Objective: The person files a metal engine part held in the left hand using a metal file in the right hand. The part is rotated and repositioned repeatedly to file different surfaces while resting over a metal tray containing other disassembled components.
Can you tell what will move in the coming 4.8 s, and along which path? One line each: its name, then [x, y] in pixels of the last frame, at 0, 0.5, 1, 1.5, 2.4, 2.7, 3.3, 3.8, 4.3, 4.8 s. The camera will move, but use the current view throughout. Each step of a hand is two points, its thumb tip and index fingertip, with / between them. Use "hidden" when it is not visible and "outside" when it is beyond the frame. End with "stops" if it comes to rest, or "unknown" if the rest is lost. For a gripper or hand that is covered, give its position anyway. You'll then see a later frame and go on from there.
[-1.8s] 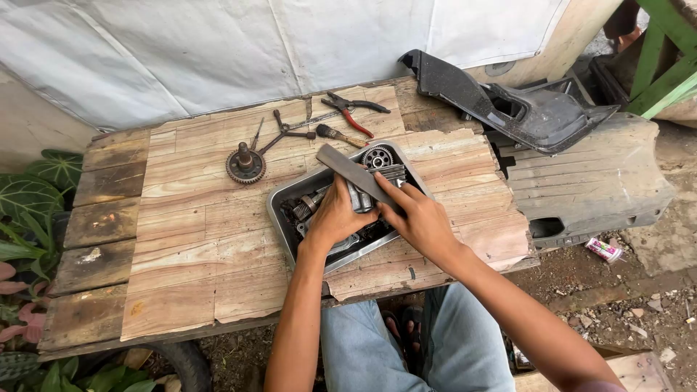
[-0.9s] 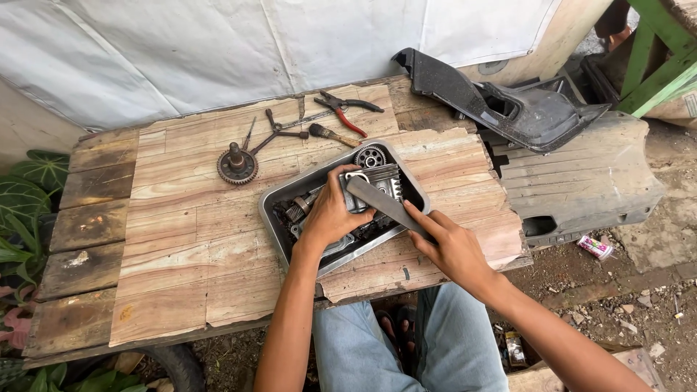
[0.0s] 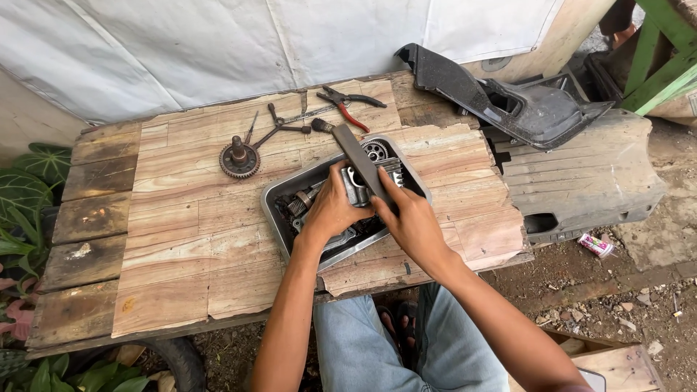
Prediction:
flat metal file: [364, 169] [362, 179] [379, 192] [375, 154] [372, 193] [362, 147] [366, 146] [364, 182] [359, 170] [360, 173]
right hand: [374, 201]/[377, 170] [366, 212]/[373, 180] [381, 222]/[391, 196] [370, 189]/[384, 156] [372, 229]/[380, 194] [359, 181]/[369, 145] [364, 180]/[374, 144] [366, 216]/[372, 180] [360, 205]/[366, 168] [362, 205]/[369, 170]

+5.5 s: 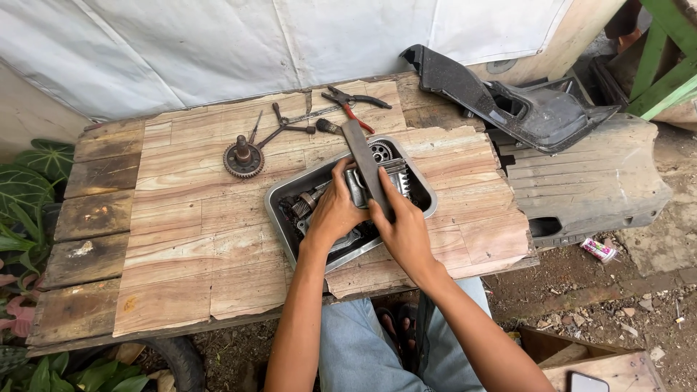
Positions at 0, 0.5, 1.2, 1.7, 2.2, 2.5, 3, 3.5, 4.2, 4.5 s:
flat metal file: [368, 171] [373, 167] [369, 179] [364, 177] [364, 169] [376, 207] [385, 206] [378, 191] [390, 202] [365, 162]
right hand: [369, 204]/[378, 168] [373, 201]/[382, 164] [368, 212]/[377, 176] [364, 210]/[372, 172] [364, 202]/[374, 166] [373, 242]/[383, 204] [385, 239]/[393, 202] [379, 225]/[388, 188] [390, 236]/[399, 199] [366, 197]/[375, 159]

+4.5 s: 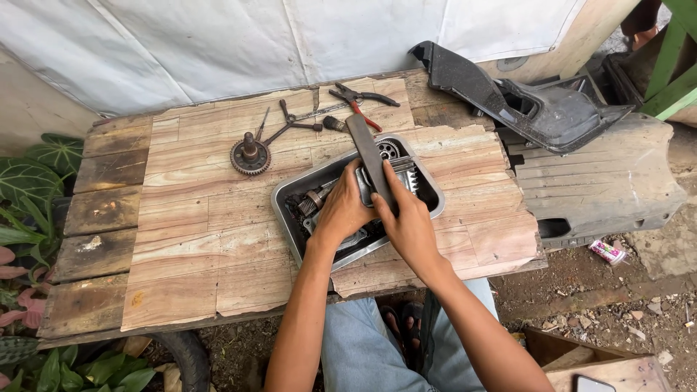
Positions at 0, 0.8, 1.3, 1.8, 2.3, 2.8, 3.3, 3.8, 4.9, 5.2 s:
flat metal file: [374, 164] [399, 202] [384, 180] [377, 165] [398, 169] [393, 191] [387, 193] [389, 207] [393, 190] [387, 177]
left hand: [382, 202]/[360, 161] [390, 213]/[363, 168] [388, 211]/[362, 166] [385, 203]/[362, 164] [397, 207]/[363, 157] [385, 197]/[367, 153] [374, 206]/[368, 157] [387, 208]/[360, 153] [390, 206]/[366, 162] [385, 204]/[366, 162]
right hand: [373, 199]/[383, 161] [400, 237]/[408, 199] [385, 213]/[394, 176] [375, 194]/[385, 158] [409, 202]/[405, 183] [387, 209]/[398, 167] [374, 214]/[394, 178] [379, 227]/[397, 189] [389, 212]/[404, 174] [383, 198]/[396, 160]

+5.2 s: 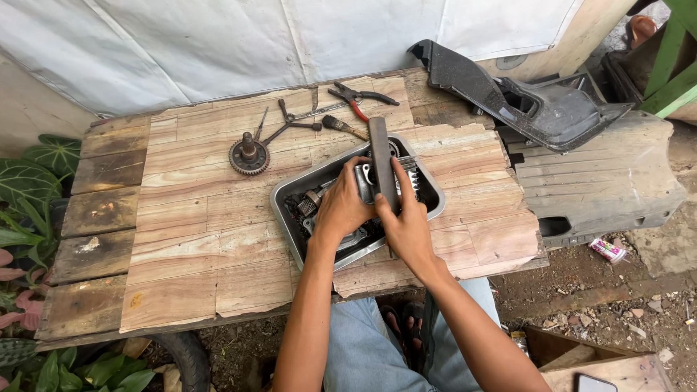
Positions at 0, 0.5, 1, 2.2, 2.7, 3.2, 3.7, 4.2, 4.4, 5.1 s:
flat metal file: [384, 175] [385, 181] [382, 182] [380, 159] [388, 162] [380, 167] [376, 170] [379, 163] [371, 176] [372, 175]
right hand: [381, 197]/[393, 159] [377, 205]/[390, 164] [371, 207]/[383, 166] [375, 185]/[381, 145] [389, 192]/[391, 151] [387, 195]/[383, 152] [380, 197]/[376, 153] [384, 191]/[383, 147] [380, 200]/[376, 155] [379, 202]/[375, 157]

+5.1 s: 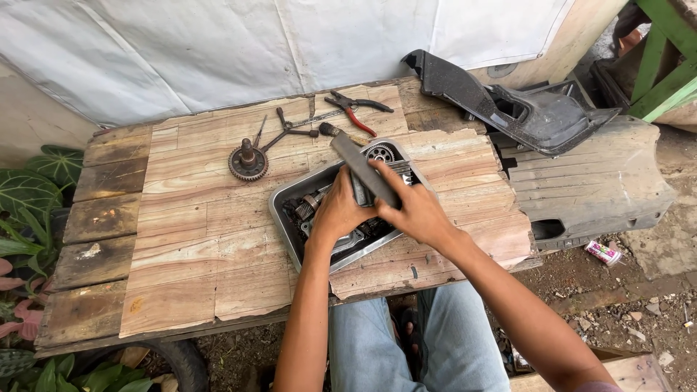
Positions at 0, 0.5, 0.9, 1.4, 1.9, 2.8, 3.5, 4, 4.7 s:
flat metal file: [368, 175] [377, 169] [365, 185] [362, 187] [365, 179] [375, 171] [385, 182] [386, 183] [384, 178]
right hand: [375, 202]/[371, 159] [380, 197]/[378, 155] [375, 210]/[368, 169] [369, 213]/[362, 174] [371, 208]/[365, 164] [392, 197]/[377, 158] [393, 203]/[383, 165] stops

